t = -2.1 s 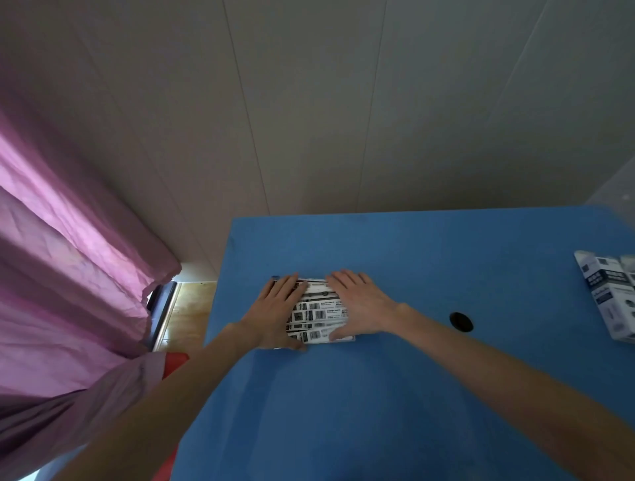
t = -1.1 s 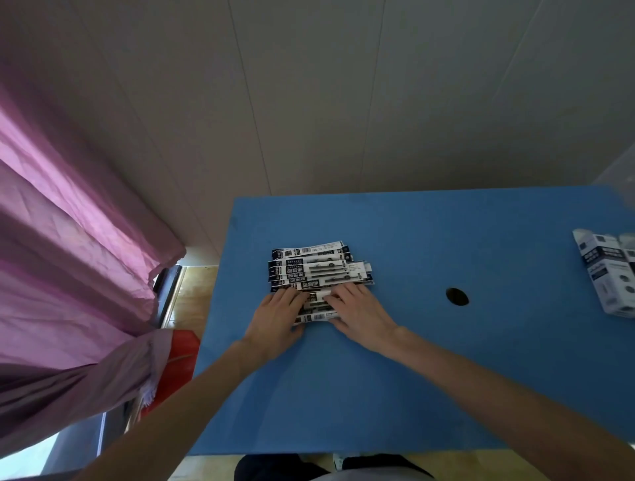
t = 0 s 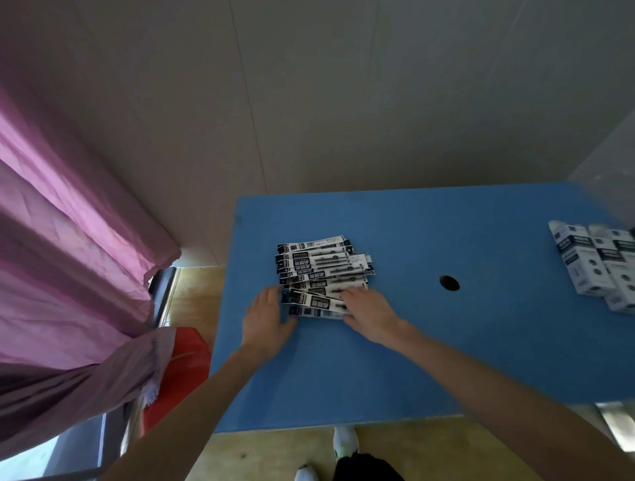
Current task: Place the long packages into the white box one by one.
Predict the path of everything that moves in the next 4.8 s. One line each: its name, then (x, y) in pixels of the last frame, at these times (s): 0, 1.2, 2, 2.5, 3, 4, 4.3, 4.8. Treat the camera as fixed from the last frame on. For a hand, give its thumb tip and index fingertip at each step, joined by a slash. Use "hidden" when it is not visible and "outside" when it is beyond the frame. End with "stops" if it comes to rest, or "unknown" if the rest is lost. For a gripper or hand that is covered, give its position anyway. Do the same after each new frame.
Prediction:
bundle of long black-and-white packages: (317, 303) (492, 309) outside outside outside (629, 257) outside outside
small bunch of long packages: hidden hidden hidden hidden outside (610, 203) (608, 202) outside
white box with black band: (615, 273) (615, 273) (615, 273) (615, 273) (615, 273) (619, 260) (631, 252) outside
left hand: (292, 317)/(280, 288) (511, 302)/(506, 309) outside outside outside outside/(622, 255) outside outside
right hand: (343, 312)/(343, 300) (538, 296)/(531, 298) outside outside outside (622, 202)/(623, 204) (623, 196)/(616, 200) outside

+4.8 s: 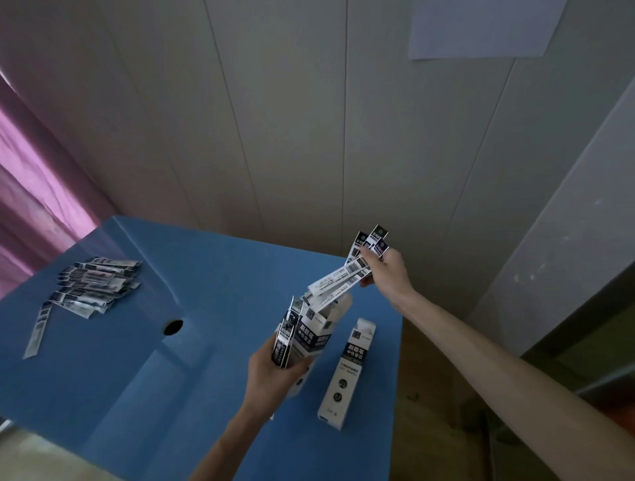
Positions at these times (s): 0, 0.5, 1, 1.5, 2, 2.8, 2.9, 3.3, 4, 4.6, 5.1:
bundle of long black-and-white packages: (283, 347) (259, 349) (255, 351) (253, 354) (249, 356) (278, 365) (281, 363) (279, 369) (284, 367) (291, 361) (280, 348)
small bunch of long packages: (345, 270) (334, 259) (331, 258) (328, 265) (324, 266) (346, 296) (350, 299) (336, 340) (323, 358) (320, 348) (362, 301)
white box with black band: (310, 342) (292, 343) (291, 346) (293, 356) (289, 357) (296, 373) (298, 374) (295, 388) (295, 388) (299, 379) (302, 372)
left hand: (311, 363)/(301, 347) (292, 357)/(282, 332) (288, 360)/(277, 331) (285, 371)/(281, 340) (283, 369)/(277, 339) (301, 384)/(288, 367) (305, 383)/(290, 368) (301, 339)/(306, 359) (314, 359)/(307, 360) (321, 361)/(314, 358) (296, 345)/(290, 363)
right hand: (364, 249)/(362, 264) (352, 237)/(351, 254) (345, 228)/(340, 237) (345, 231)/(343, 238) (343, 231)/(339, 235) (354, 292)/(346, 296) (360, 293)/(351, 297) (342, 313)/(349, 328) (316, 326)/(316, 335) (318, 334)/(322, 337) (372, 292)/(375, 296)

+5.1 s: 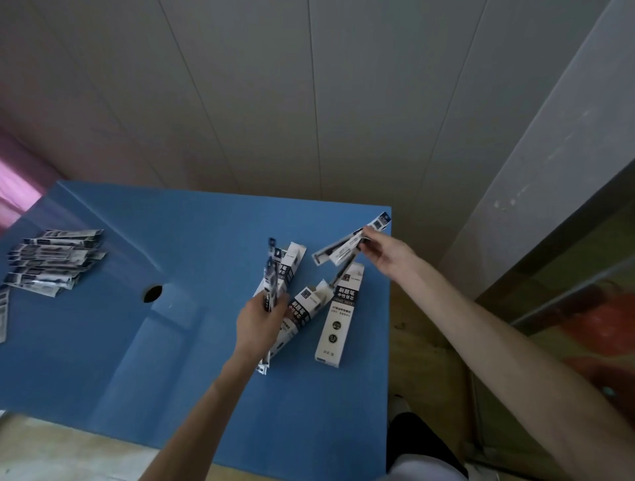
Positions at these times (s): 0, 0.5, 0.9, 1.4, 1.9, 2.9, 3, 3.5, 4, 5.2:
bundle of long black-and-white packages: (270, 300) (286, 296) (268, 298) (268, 299) (269, 300) (285, 310) (287, 309) (292, 306) (297, 308) (293, 303)
small bunch of long packages: (349, 243) (347, 245) (337, 239) (329, 226) hidden hidden hidden hidden hidden hidden
white box with black band: (295, 319) (295, 324) (294, 314) (295, 318) (293, 317) (299, 327) (299, 326) (299, 334) (299, 334) (307, 315)
left hand: (286, 295)/(282, 313) (309, 315)/(290, 315) (303, 313)/(291, 304) (300, 313)/(292, 305) (302, 310)/(292, 303) (308, 314)/(294, 317) (311, 312)/(299, 312) (310, 303)/(306, 312) (307, 312)/(304, 314) (314, 319)/(297, 311)
right hand: (359, 232)/(362, 236) (361, 234)/(360, 239) (349, 223)/(347, 226) (328, 219)/(326, 221) (308, 245)/(312, 232) (286, 280)/(294, 275) (291, 280)/(294, 276) (310, 266)/(306, 272) (320, 258)/(319, 268) (369, 236)/(369, 237)

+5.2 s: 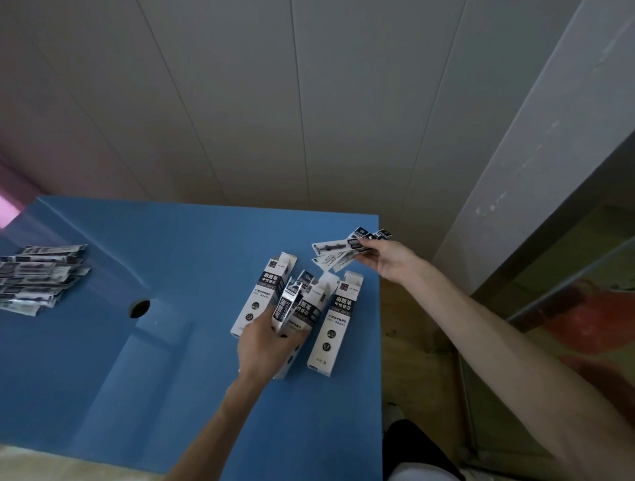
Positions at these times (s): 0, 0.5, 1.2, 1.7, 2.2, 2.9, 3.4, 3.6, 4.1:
bundle of long black-and-white packages: (285, 312) (266, 310) (268, 314) (271, 315) (271, 315) (272, 308) (291, 298) (298, 293) (361, 259)
small bunch of long packages: (347, 249) (335, 239) (333, 235) (338, 233) (325, 244) (313, 278) hidden hidden hidden
left hand: (307, 328)/(289, 321) (293, 336)/(279, 317) (294, 339)/(281, 319) (296, 340)/(284, 324) (298, 332)/(285, 315) (299, 330)/(284, 317) (289, 321)/(289, 312) (297, 317)/(288, 300) (346, 323)/(318, 300)
right hand: (358, 244)/(358, 245) (345, 227)/(345, 227) (342, 219)/(336, 216) (348, 218)/(347, 198) (324, 237)/(323, 240) (314, 271)/(311, 267) (287, 297)/(292, 297) (291, 298)/(292, 291) (372, 253)/(372, 252)

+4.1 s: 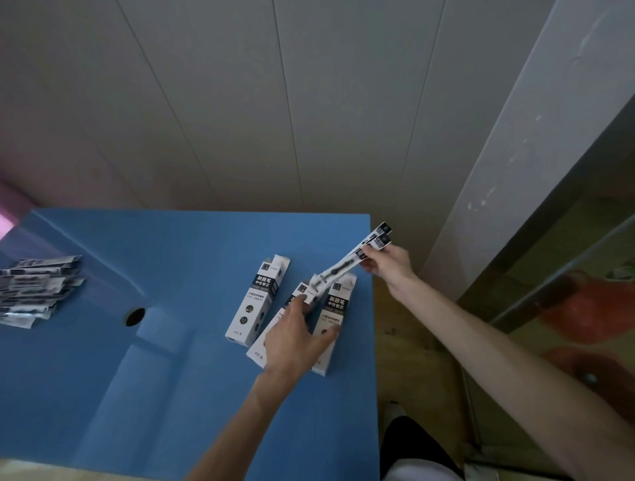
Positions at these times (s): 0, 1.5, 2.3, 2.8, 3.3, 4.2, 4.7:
bundle of long black-and-white packages: (352, 258) (351, 232) (340, 238) (331, 241) hidden hidden hidden
white box with black band: (283, 325) (290, 312) stops
white box with black band: (332, 323) (316, 309) (311, 303) (313, 300) (321, 310) (329, 316) (324, 336)
left hand: (338, 322)/(310, 300) (316, 332)/(301, 308) (314, 324)/(294, 302) (317, 320)/(299, 301) (327, 330)/(311, 312) (339, 332)/(318, 316) (324, 369)/(278, 343)
right hand: (363, 252)/(363, 251) (356, 220)/(355, 220) (337, 236)/(337, 236) (331, 245)/(332, 235) (329, 265)/(330, 259) (341, 313)/(341, 282) (333, 348)/(332, 311)

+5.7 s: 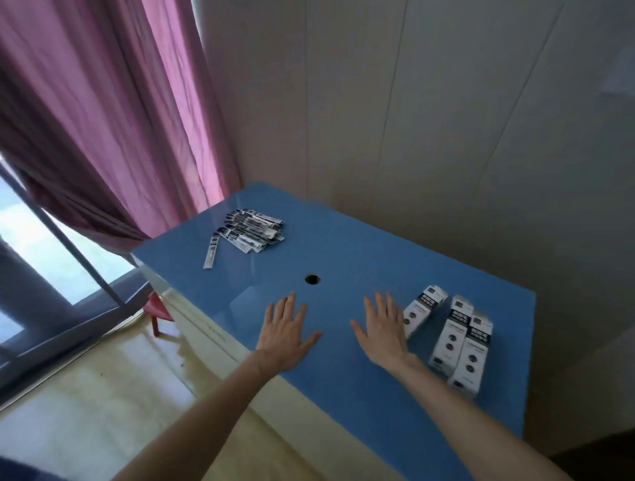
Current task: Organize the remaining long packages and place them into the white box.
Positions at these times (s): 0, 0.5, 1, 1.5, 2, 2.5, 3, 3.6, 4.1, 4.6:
bundle of long black-and-white packages: hidden hidden hidden (224, 241) (223, 243) (216, 246) (216, 248) (209, 250) (221, 244) (230, 262)
left hand: (321, 327)/(303, 299) (220, 293)/(212, 276) (194, 255)/(208, 231) (214, 243)/(231, 231) (210, 245)/(224, 234) (204, 246)/(220, 237) (205, 246)/(216, 237) (201, 246)/(203, 243) (209, 231)/(215, 229) (239, 265)/(238, 277)
right hand: (354, 317)/(369, 295) (253, 295)/(266, 271) (216, 250)/(236, 236) (201, 258)/(233, 238) (221, 251)/(233, 243) (212, 251)/(229, 248) (214, 252)/(230, 250) (210, 256)/(221, 257) (210, 258)/(210, 263) (204, 272)/(212, 275)

